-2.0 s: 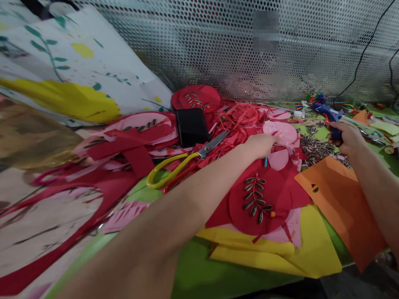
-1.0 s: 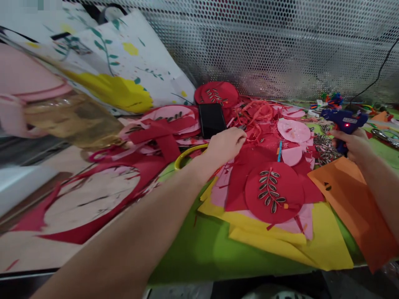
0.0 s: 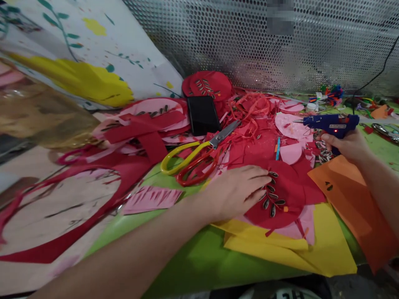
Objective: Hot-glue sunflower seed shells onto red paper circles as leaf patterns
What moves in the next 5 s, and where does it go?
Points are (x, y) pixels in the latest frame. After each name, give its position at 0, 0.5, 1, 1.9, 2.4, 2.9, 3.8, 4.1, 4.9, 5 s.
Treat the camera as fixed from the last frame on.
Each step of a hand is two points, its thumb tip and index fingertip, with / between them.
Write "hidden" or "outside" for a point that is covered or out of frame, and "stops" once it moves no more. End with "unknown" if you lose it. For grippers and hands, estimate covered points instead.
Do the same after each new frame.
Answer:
blue hot glue gun: (334, 125) (342, 120) (341, 124) (336, 126) (337, 126) (339, 126) (331, 128) (321, 145) (304, 158) (303, 158)
thin red paper strip: hidden hidden hidden hidden hidden hidden (247, 118) (248, 198) hidden hidden
left hand: (265, 188)/(271, 183) (268, 166)/(267, 170) (272, 111)/(276, 114) (274, 101)/(272, 102) unknown
right hand: (318, 136)/(324, 138) (324, 128)/(328, 133) (324, 130)/(326, 137) (320, 133)/(324, 137) (321, 133)/(330, 142) (321, 132)/(323, 134) (318, 141)/(320, 139) (319, 156)/(322, 155) (298, 169)/(305, 168) (297, 170)/(305, 169)

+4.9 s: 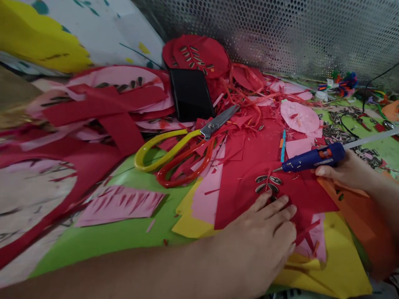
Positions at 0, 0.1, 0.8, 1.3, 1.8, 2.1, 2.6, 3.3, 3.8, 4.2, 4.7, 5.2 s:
left hand: (292, 247)/(292, 234) (288, 249)/(293, 234) (278, 233)/(280, 224) (280, 232)/(282, 224) (281, 232)/(281, 224) (281, 234)/(282, 225) (281, 233)/(282, 225) stops
right hand: (309, 172)/(316, 169) (309, 174)/(316, 171) (316, 173)/(315, 169) (304, 179)/(313, 174) (303, 177)/(313, 174) (303, 177)/(309, 174) (304, 177)/(308, 173) (304, 179)/(307, 172) (301, 179)/(305, 174) (301, 177)/(304, 171) (306, 172)/(310, 169) (308, 172)/(313, 168)

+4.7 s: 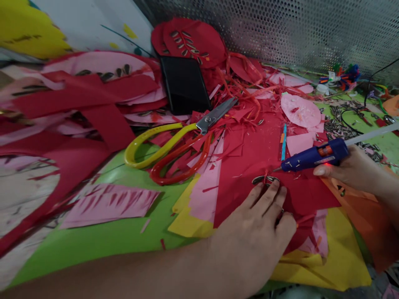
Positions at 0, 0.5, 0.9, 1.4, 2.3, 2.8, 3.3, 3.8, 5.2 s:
blue hot glue gun: (317, 156) (319, 155) (321, 154) (325, 153) (329, 152) (331, 151) (333, 150) (350, 117) (342, 118)
left hand: (281, 229)/(283, 225) (282, 229)/(282, 225) (281, 229)/(282, 223) (282, 230)/(282, 224) (282, 230)/(282, 223) (281, 230)/(281, 224) (280, 229)/(281, 223) (272, 221)/(278, 217) (282, 193)/(281, 198)
right hand: (308, 168)/(311, 164) (311, 168)/(314, 164) (314, 167)/(317, 163) (317, 165)/(324, 165) unknown

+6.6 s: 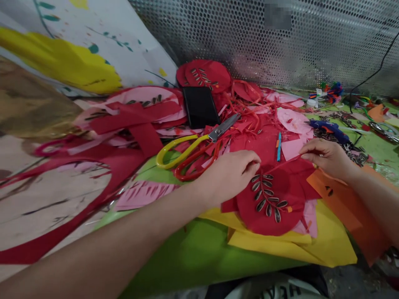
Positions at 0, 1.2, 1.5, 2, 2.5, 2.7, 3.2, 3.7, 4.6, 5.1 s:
left hand: (258, 164)/(259, 167) (257, 179)/(261, 175) (257, 180)/(265, 175) (258, 181)/(265, 177) (256, 182)/(264, 177) (256, 182)/(264, 177) (256, 182)/(264, 176) (257, 181)/(265, 177) (247, 158)/(250, 159) (246, 153)/(245, 157)
right hand: (301, 156)/(298, 158) (296, 157)/(294, 159) (296, 156)/(293, 160) (295, 157)/(291, 162) (296, 157)/(289, 161) (297, 157)/(289, 161) (298, 160)/(284, 164) (294, 165)/(280, 169) (304, 149)/(294, 148) (326, 127)/(320, 122)

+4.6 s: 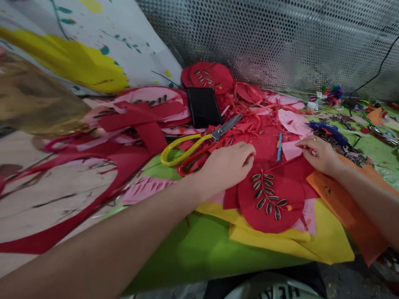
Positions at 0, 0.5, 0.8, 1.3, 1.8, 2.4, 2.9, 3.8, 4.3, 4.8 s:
sunflower seed shell: hidden hidden hidden hidden (315, 140) (288, 161) (279, 161) (274, 166) (259, 166) (261, 169)
left hand: (249, 158)/(251, 159) (247, 153)/(246, 157) (250, 155)/(249, 160) (252, 157)/(252, 161) (251, 158)/(254, 160) (284, 168)/(276, 167) (278, 167)/(277, 174) (271, 168)/(270, 174) (258, 164)/(255, 170) (256, 166)/(255, 171)
right hand: (304, 150)/(294, 149) (325, 129)/(320, 124) (324, 143)/(321, 143) (309, 150)/(305, 148) (313, 143)/(312, 143) (288, 166)/(286, 162) (288, 166)/(284, 157) (286, 170)/(282, 168) (286, 172)/(278, 173) (286, 176)/(266, 172)

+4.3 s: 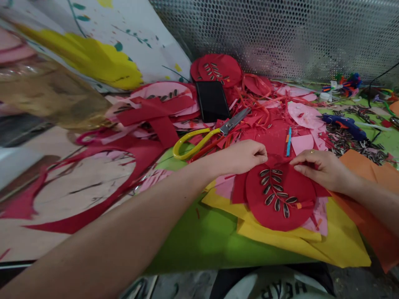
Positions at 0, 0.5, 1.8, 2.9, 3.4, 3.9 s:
blue hot glue gun: (345, 125) (345, 125) (345, 125) (340, 122) (348, 110) (346, 111)
left hand: (267, 159)/(264, 165) (265, 161)/(263, 166) (248, 168)/(267, 168) (266, 160)/(269, 156) (264, 155)/(265, 158) (267, 155)/(267, 160)
right hand: (296, 167)/(287, 168) (295, 171)/(275, 166) (292, 173)/(272, 167) (347, 129)/(350, 131) (348, 123)/(351, 119) (349, 120)/(349, 123)

